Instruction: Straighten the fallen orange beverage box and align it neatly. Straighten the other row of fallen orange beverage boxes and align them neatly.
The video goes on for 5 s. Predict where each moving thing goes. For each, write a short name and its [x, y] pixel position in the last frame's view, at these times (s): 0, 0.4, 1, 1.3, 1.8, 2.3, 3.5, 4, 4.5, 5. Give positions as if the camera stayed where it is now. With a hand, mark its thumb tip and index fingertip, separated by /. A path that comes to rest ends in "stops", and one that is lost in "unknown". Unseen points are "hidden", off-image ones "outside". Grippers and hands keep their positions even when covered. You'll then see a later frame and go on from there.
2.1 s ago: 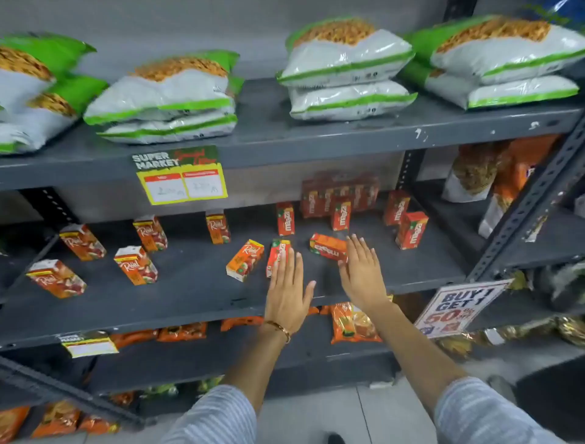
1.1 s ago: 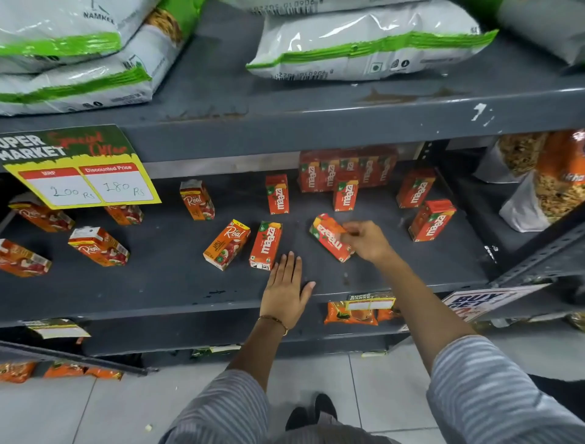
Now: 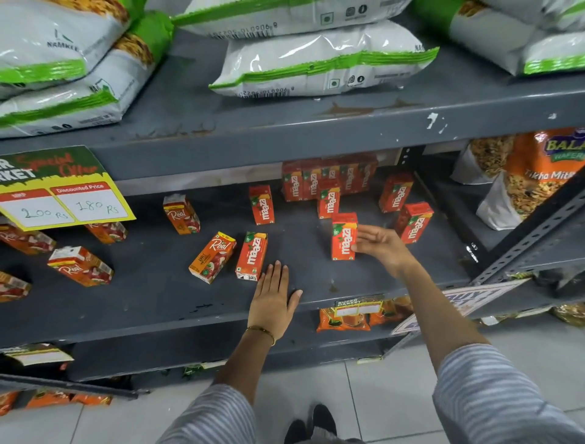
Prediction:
orange Maaza juice box: [251, 255] [251, 255] [251, 255] [251, 255] [245, 251] [236, 255] [274, 243] stops
left hand: [298, 290]/[283, 264] [298, 288]/[282, 262] [202, 314]/[192, 294] [170, 298]/[151, 280] [159, 297]/[153, 285] [157, 300]/[151, 282] [164, 299]/[153, 280] [172, 299]/[154, 279] [156, 305]/[143, 276] [156, 307]/[144, 278]
right hand: [352, 251]/[349, 229] [354, 248]/[353, 230] [312, 268]/[313, 261] [248, 262]/[256, 271] [234, 267]/[268, 252] [239, 256]/[247, 254] [281, 257]/[287, 241] [266, 274]/[272, 268] [199, 258]/[217, 271] [189, 263]/[221, 255]

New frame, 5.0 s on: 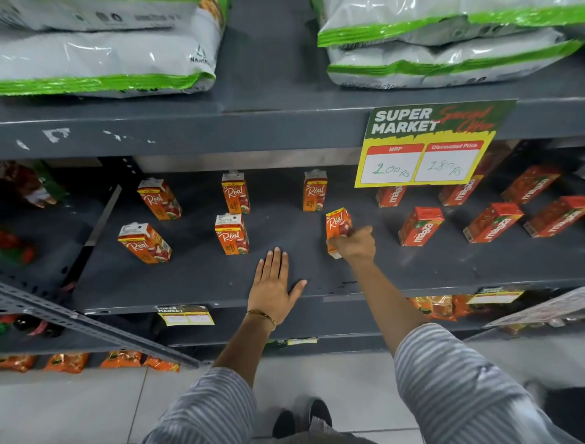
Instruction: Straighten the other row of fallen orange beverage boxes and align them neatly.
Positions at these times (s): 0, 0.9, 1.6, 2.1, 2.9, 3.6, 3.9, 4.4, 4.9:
orange Real juice box: [338, 232] [327, 233] [324, 227] [324, 226] [320, 228] stops
left hand: [301, 279]/[282, 251] [303, 278]/[283, 251] [302, 278]/[283, 249] [278, 274]/[257, 259] [253, 248]/[224, 249] [250, 245]/[223, 250] [249, 245]/[223, 249] [251, 246]/[222, 248] [180, 252]/[134, 258]
right hand: [330, 239]/[355, 233] [339, 258]/[321, 229] [325, 243]/[329, 226] [305, 247]/[324, 235] [301, 240]/[323, 237] [302, 242]/[325, 237] [302, 242]/[324, 237] [301, 242]/[324, 237] [302, 246]/[322, 239]

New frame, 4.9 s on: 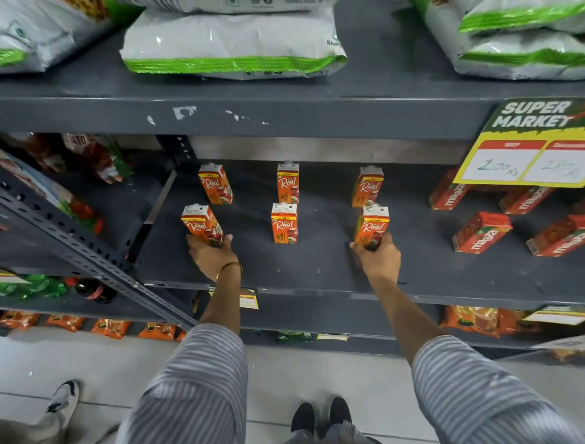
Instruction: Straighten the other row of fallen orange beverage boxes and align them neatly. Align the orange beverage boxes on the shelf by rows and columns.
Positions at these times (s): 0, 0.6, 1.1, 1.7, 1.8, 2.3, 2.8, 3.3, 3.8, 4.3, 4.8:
orange Maaza juice box: [558, 236] [558, 236] [558, 236] [581, 238] [577, 237] [567, 234] [557, 233] [549, 233] [546, 232] stops
orange Maaza juice box: [482, 233] [482, 233] [482, 233] [494, 234] [493, 234] [479, 229] [471, 229] [465, 229] [460, 227] [456, 228] [456, 228]
left hand: [232, 236]/[191, 237] [234, 248]/[197, 248] [396, 282]/[377, 262] [509, 254]/[469, 249] [506, 250]/[468, 248] [491, 243]/[463, 246] [489, 244]/[458, 243] [487, 242]/[457, 242] [485, 243]/[456, 243] [486, 255]/[448, 240] [486, 255]/[450, 242]
right hand: [352, 242]/[372, 237] [361, 250]/[378, 239] [511, 283]/[525, 279] [551, 252]/[564, 245] [548, 249]/[558, 243] [542, 244]/[551, 245] [538, 248]/[550, 241] [538, 249]/[548, 243] [538, 253]/[546, 243] outside outside

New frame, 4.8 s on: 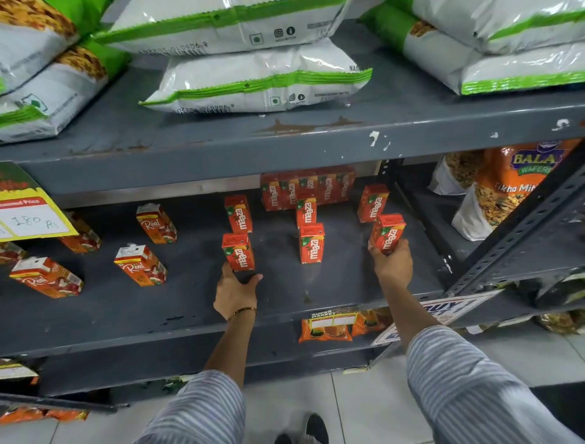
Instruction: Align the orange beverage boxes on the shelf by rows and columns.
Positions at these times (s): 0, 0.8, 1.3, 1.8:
left hand: [262, 274]/[233, 266] [262, 279]/[228, 270] [264, 288]/[231, 273] [261, 291]/[232, 273]
right hand: [372, 247]/[390, 246] [368, 253]/[397, 254] [294, 258]/[321, 251] [298, 259]/[322, 253]

